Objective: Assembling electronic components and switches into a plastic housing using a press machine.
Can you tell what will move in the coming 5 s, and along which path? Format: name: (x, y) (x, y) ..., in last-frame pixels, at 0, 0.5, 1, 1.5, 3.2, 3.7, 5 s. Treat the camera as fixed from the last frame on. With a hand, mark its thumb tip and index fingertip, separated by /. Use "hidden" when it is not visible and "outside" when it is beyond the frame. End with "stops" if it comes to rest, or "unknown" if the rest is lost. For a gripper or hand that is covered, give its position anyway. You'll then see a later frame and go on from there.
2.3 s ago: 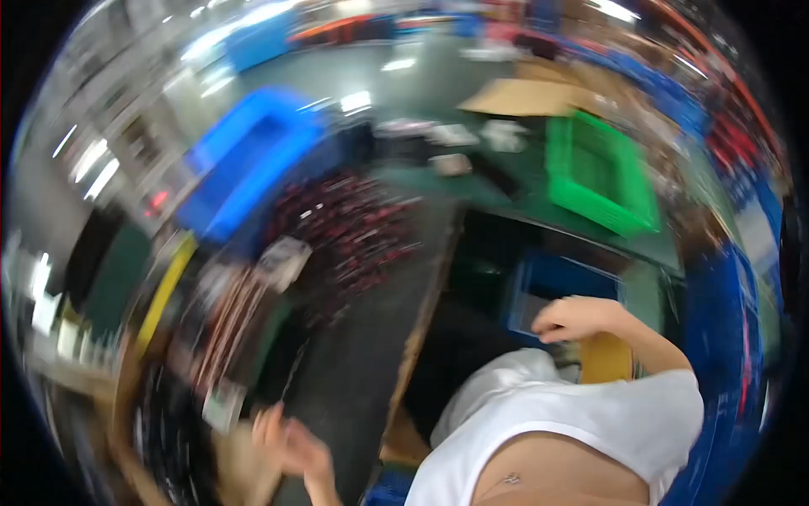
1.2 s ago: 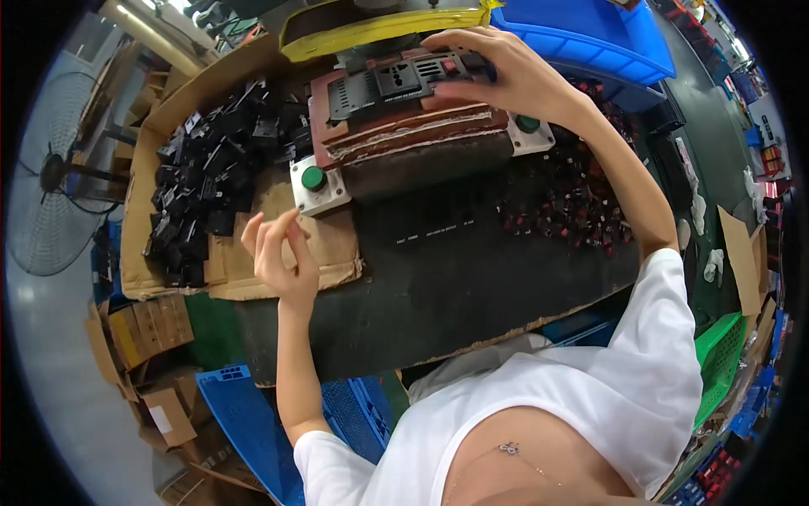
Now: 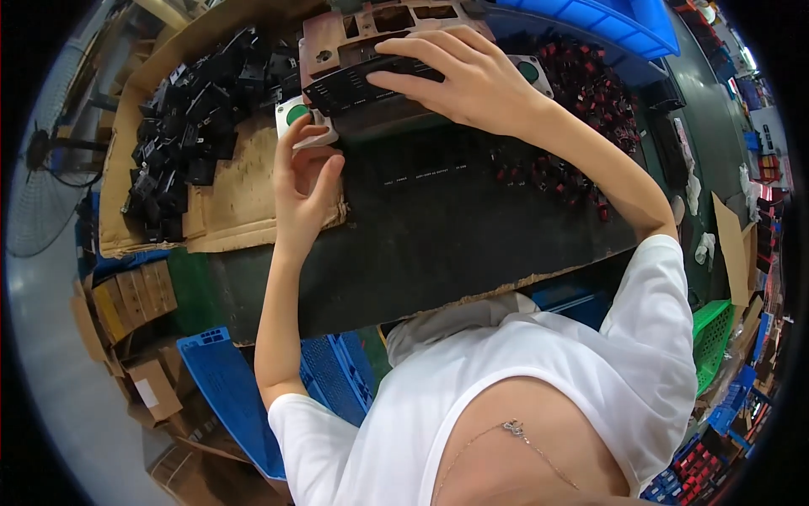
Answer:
black panel with socket and red switch: (379, 78) (404, 165) (405, 176) (403, 179) (324, 272) (217, 411) hidden
black slotted faceplate: (422, 159) hidden hidden hidden hidden (385, 287) hidden
left hand: (342, 161)/(316, 116) (365, 202)/(361, 184) (359, 193)/(358, 181) (355, 193)/(344, 172) (323, 291)/(333, 301) (225, 421)/(255, 417) (181, 197)/(162, 183)
right hand: (416, 90)/(376, 76) (443, 151)/(427, 133) (464, 168)/(449, 138) (464, 168)/(453, 149) (431, 243)/(384, 217) (448, 303)/(429, 295) (457, 156)/(429, 141)

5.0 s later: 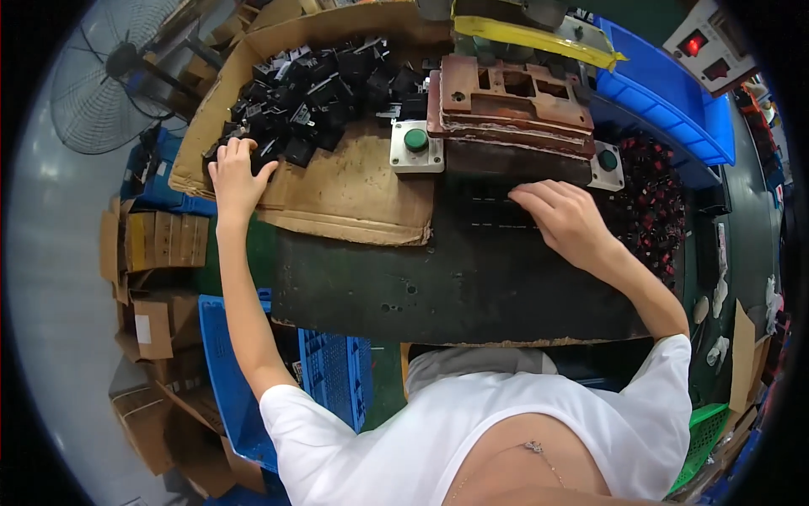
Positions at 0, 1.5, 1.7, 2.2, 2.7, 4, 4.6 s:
black power socket module: hidden (510, 68) (522, 73) (514, 74) (523, 83) stops
red rocker switch: hidden hidden hidden hidden (654, 170) (617, 176) (566, 81)
left hand: (267, 165)/(253, 145) (482, 86)/(491, 53) (497, 85)/(504, 52) (485, 87)/(506, 60) (496, 123)/(512, 76) (410, 154)/(413, 126) (419, 169)/(419, 133)
right hand: (534, 215)/(517, 195) (666, 172)/(665, 155) (678, 176)/(674, 162) (682, 178)/(679, 168) (662, 180)/(665, 170) (636, 184)/(616, 163) (572, 81)/(569, 70)

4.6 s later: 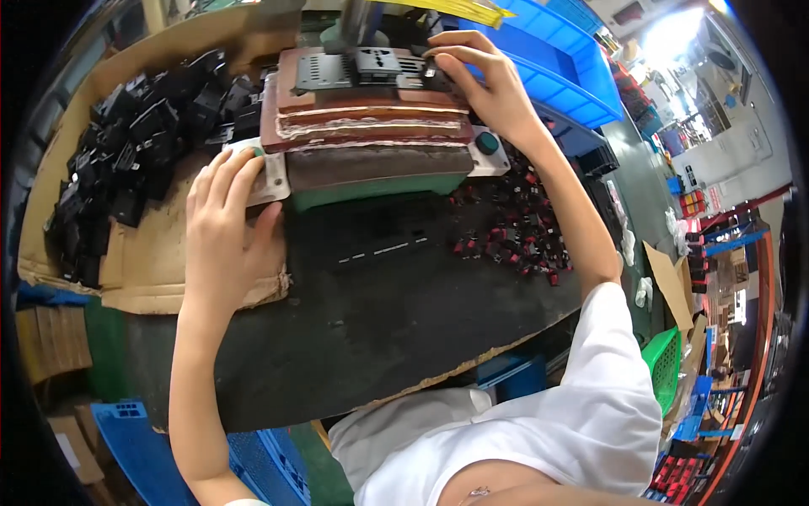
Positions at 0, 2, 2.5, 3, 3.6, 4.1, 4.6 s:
black slotted faceplate: (369, 71) (369, 71) (369, 71) (369, 71) (369, 71) (360, 69) (369, 247)
right hand: (439, 62)/(434, 53) (436, 74)/(429, 52) (495, 156)/(485, 156) (498, 154)/(489, 153) (503, 137)/(496, 135) (362, 85)/(359, 44) (394, 262)/(365, 233)

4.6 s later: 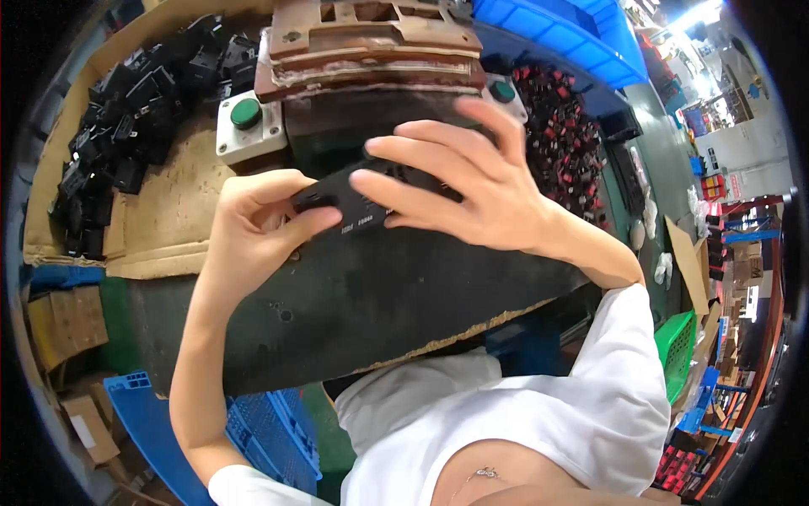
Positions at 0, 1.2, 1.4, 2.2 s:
black slotted faceplate: (373, 196) (387, 202) (400, 232) (393, 234)
black power socket module: hidden (396, 202) (404, 221) (396, 224)
left hand: (329, 223)/(326, 205) (315, 212)/(327, 185) (338, 227)/(333, 175) (301, 221)/(331, 194)
right hand: (399, 212)/(364, 177) (457, 203)/(467, 204) (460, 180)/(477, 221) (459, 185)/(485, 225)

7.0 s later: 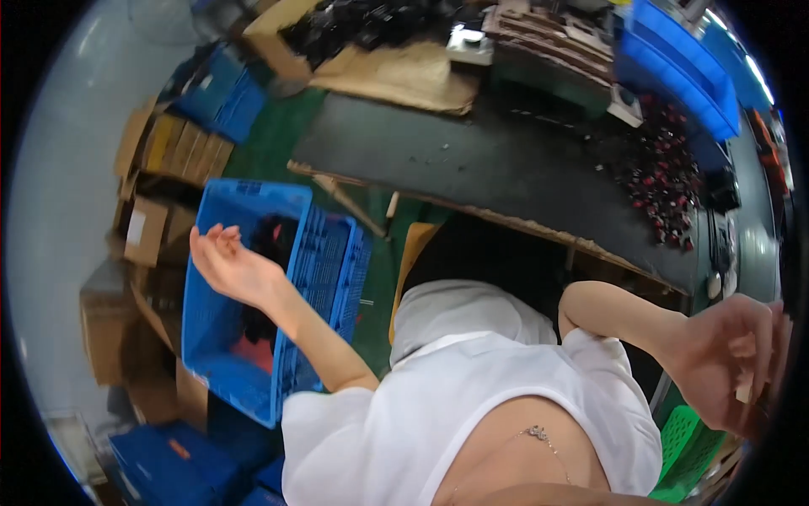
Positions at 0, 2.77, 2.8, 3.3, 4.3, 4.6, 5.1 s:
black slotted faceplate: (544, 109) (544, 109) (544, 109) (546, 111) (568, 18) (560, 29) (561, 31)
black power socket module: hidden hidden hidden (378, 14) (352, 17) (361, 26) (396, 22)
left hand: (201, 238)/(195, 225) (145, 148)/(115, 50) (174, 124)/(159, 37) (390, 17)/(384, 5) (338, 4)/(358, 6) (345, 14)/(361, 14) (380, 24)/(394, 13)

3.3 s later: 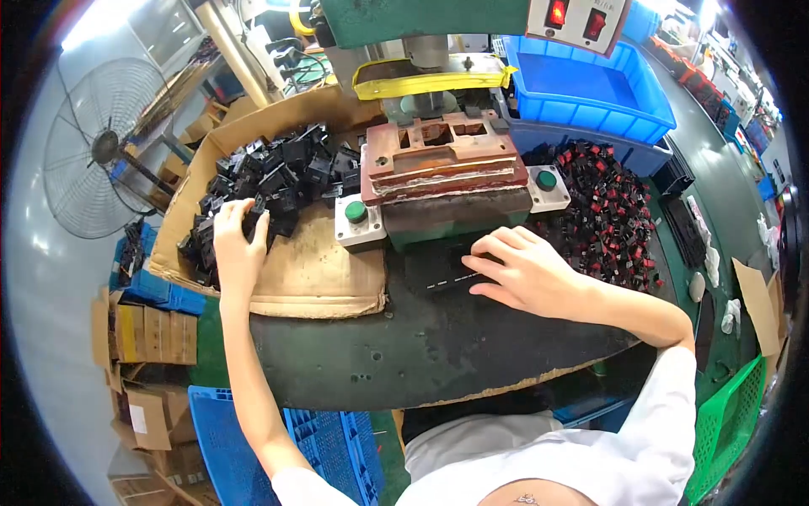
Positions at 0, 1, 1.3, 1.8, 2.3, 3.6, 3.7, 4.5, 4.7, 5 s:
black slotted faceplate: (455, 266) (439, 127) (436, 140) stops
black power socket module: (250, 218) (229, 228) (242, 233) (268, 228) (418, 129) (428, 130) stops
left hand: (263, 217)/(251, 203) (209, 221)/(231, 210) (222, 229)/(237, 216) (254, 245)/(263, 216) (412, 145)/(411, 111) (417, 144)/(420, 123) (417, 144)/(420, 124) (422, 149)/(425, 130) stops
right hand: (478, 293)/(470, 264) (466, 145)/(442, 122) (443, 155)/(449, 144) (578, 209)/(574, 199) (585, 224)/(583, 223) unknown

